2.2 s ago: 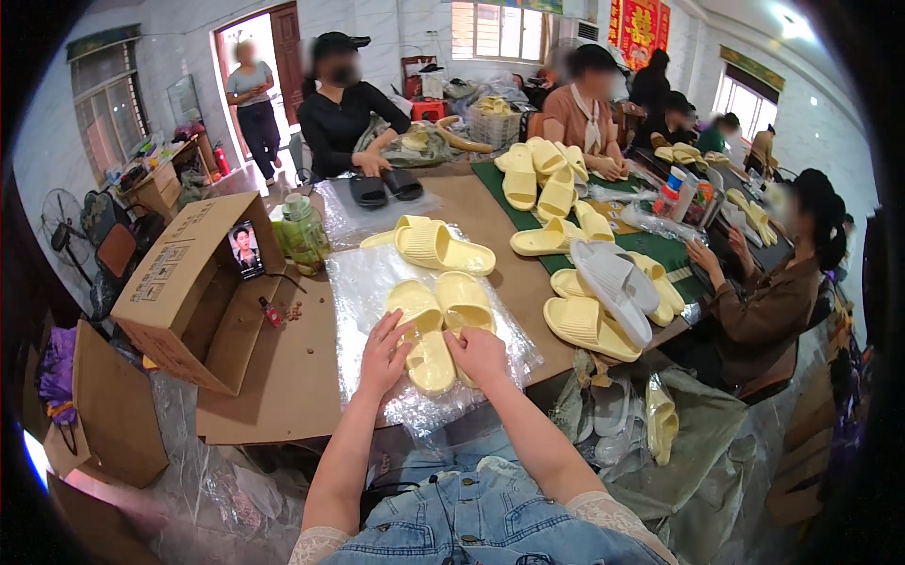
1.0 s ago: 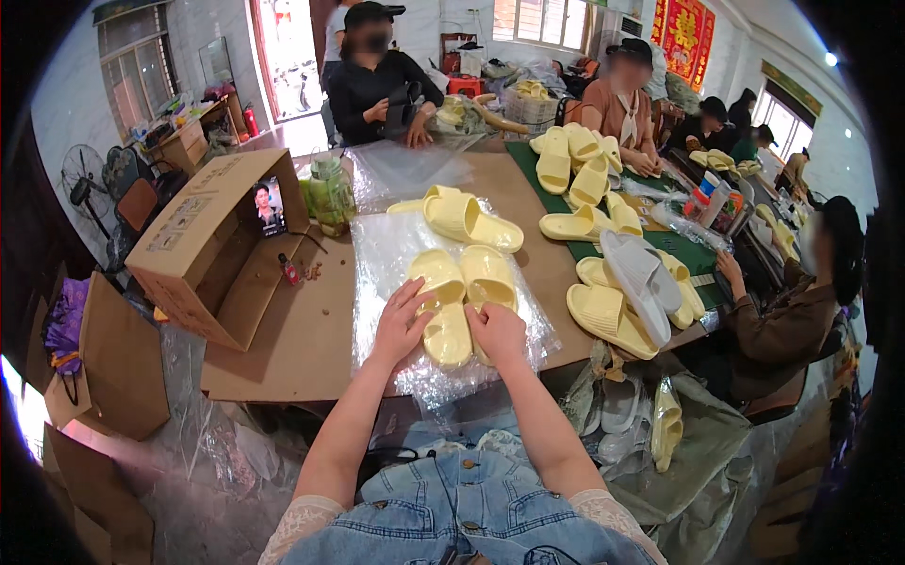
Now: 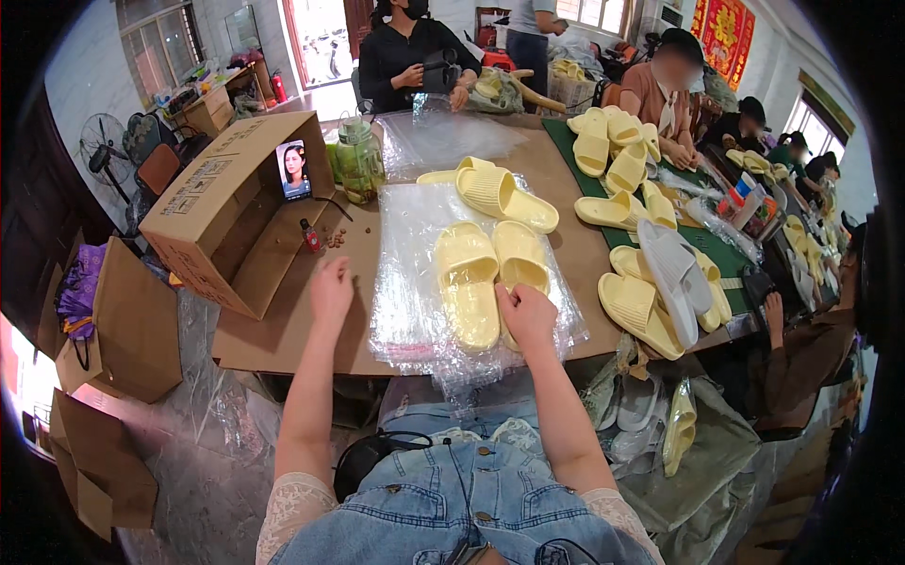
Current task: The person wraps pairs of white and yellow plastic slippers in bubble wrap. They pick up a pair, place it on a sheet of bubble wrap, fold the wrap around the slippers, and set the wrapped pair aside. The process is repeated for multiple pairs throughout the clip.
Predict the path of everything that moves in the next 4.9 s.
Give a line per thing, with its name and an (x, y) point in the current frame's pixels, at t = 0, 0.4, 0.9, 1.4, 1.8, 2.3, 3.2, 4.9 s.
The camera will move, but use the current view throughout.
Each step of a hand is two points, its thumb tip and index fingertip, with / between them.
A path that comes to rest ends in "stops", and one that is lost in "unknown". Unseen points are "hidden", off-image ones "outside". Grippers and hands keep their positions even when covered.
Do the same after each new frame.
left hand: (350, 271)/(348, 261) (347, 282)/(342, 272) (472, 367)/(485, 362) outside (490, 289)/(496, 285) (423, 265)/(425, 255) (423, 267)/(425, 256) unknown

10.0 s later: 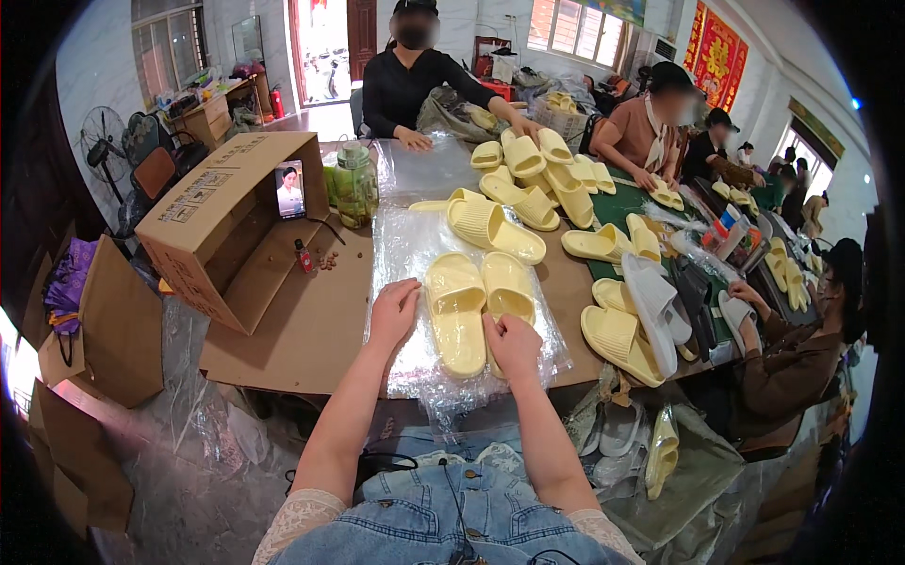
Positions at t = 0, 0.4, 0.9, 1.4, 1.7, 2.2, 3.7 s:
left hand: (415, 294)/(416, 284) (414, 294)/(416, 285) (453, 323)/(462, 318) (559, 493)/(595, 553) (559, 498)/(588, 561) (533, 478)/(550, 518) (362, 305)/(380, 292)
right hand: (486, 318)/(502, 336) (487, 318)/(501, 337) (487, 318)/(500, 336) (482, 318)/(495, 337) (483, 317)/(495, 336) (483, 318)/(494, 335) (485, 431)/(488, 422)

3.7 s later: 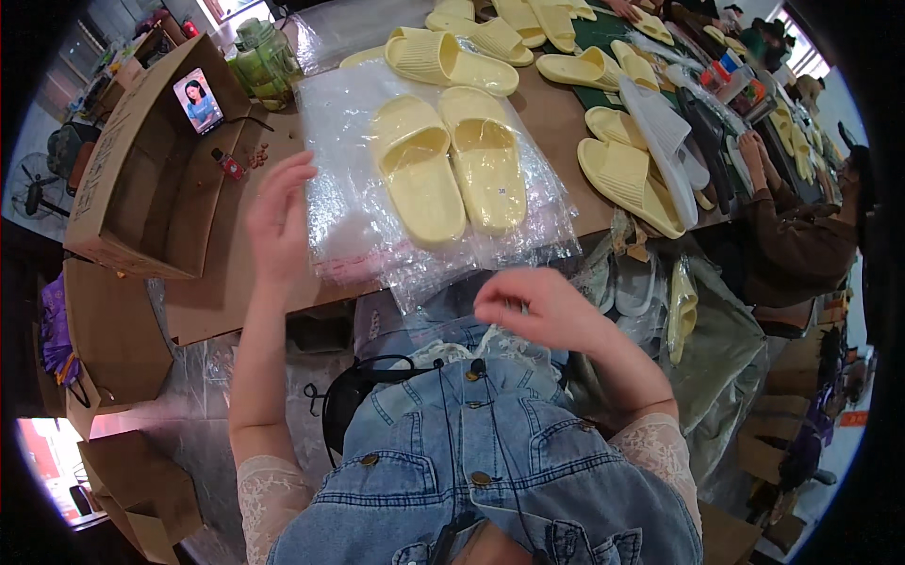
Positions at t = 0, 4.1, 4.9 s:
left hand: (295, 195)/(310, 172) (429, 206)/(435, 191) (404, 143)/(383, 122)

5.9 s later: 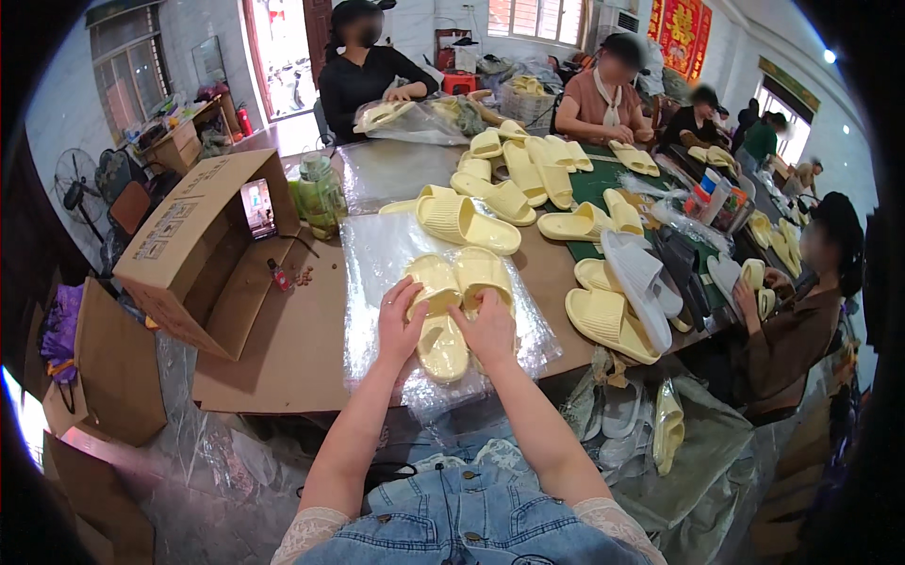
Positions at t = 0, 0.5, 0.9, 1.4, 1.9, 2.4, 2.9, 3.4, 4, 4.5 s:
yellow slipper pair in clear plastic bag: (461, 309) (459, 310) (467, 318) (532, 390) (678, 426) (608, 397) (617, 398) stops
pair of grayish-white slippers: hidden hidden hidden (678, 252) (678, 252) (678, 252) (678, 252) (680, 253) (579, 248) (464, 314)
left hand: (424, 306)/(418, 287) (401, 298)/(396, 283) (392, 296)/(391, 286) (379, 291)/(382, 281) (383, 289)/(381, 280) (383, 292)/(381, 282) (388, 295)/(384, 284) (393, 298)/(388, 288) stops
right hand: (453, 306)/(478, 298) (454, 305)/(469, 303) (462, 312)/(479, 312) (541, 388)/(554, 385) (665, 416)/(676, 411) (584, 399)/(590, 395) (696, 305)/(703, 303) (683, 255)/(698, 249) (606, 244)/(615, 244) (459, 309)/(475, 307)

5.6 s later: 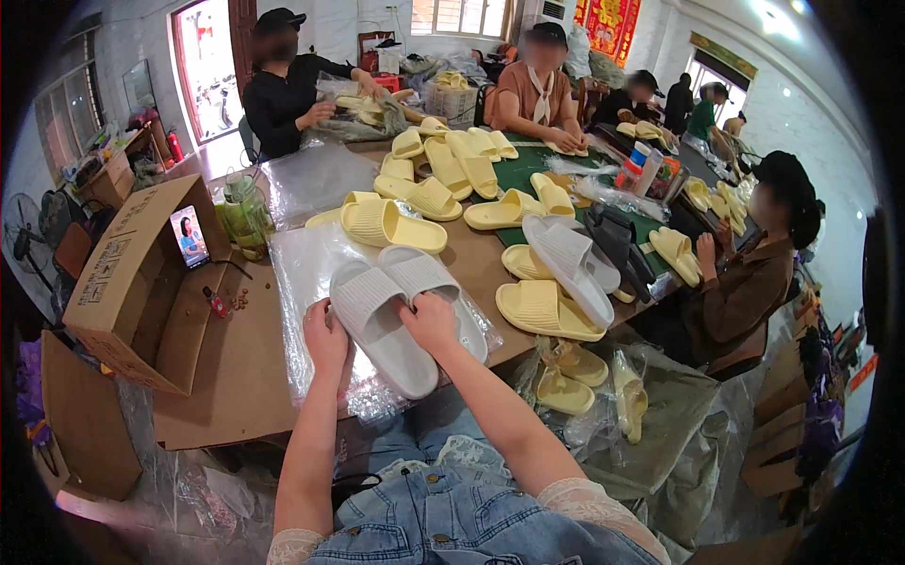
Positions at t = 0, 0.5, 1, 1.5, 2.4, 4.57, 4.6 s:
pair of grayish-white slippers: (404, 316) (480, 340) (492, 360) (450, 388) (402, 355) (392, 313) (392, 314)
clear plastic bag: (368, 318) (368, 318) (372, 311) (371, 318) (388, 339) (395, 329) (395, 330)
left hand: (334, 316)/(328, 301) (403, 365)/(388, 325) (385, 350)/(385, 330) (389, 325)/(392, 312) (428, 376)/(440, 343) (357, 319)/(352, 296) (357, 319)/(352, 295)
right hand: (399, 305)/(416, 311) (493, 342)/(494, 343) (507, 361)/(505, 358) (472, 400)/(468, 381) (405, 366)/(411, 359) (381, 310)/(400, 313) (381, 310)/(400, 313)

